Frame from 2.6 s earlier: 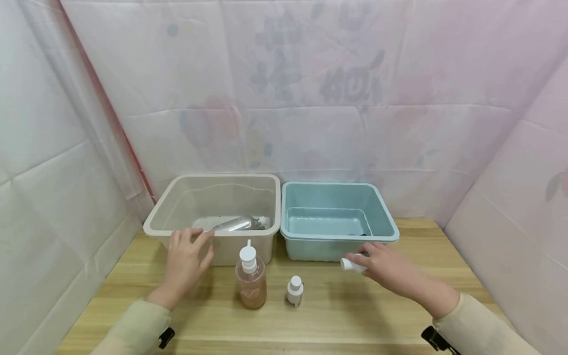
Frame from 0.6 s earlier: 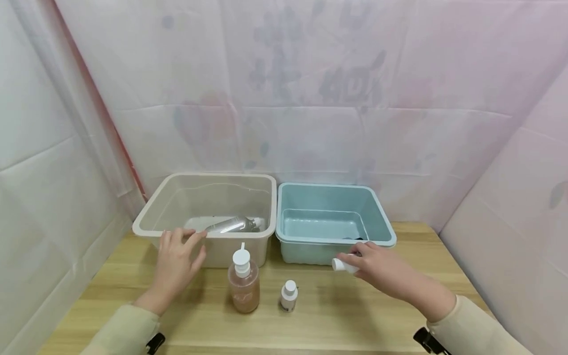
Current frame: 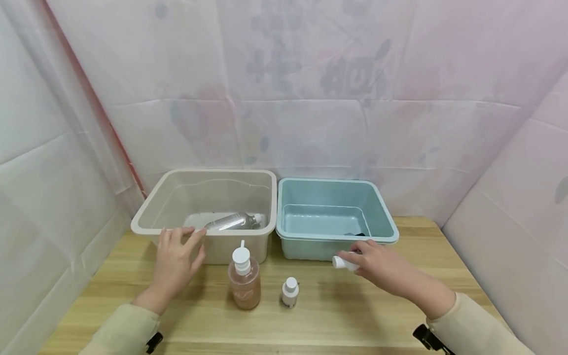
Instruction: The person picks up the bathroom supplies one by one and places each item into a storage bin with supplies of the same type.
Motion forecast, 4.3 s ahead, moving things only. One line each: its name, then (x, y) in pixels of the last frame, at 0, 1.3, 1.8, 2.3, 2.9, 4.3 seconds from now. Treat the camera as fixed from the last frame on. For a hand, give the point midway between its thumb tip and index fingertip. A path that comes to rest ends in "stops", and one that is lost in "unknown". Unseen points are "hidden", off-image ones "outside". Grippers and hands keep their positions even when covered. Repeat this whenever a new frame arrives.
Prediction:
small white bottle with dark marking: (347, 261) (343, 265) (340, 267) (345, 262) (347, 259) (347, 249)
right hand: (354, 267) (349, 269) (347, 271) (352, 266) (353, 264) (354, 255)

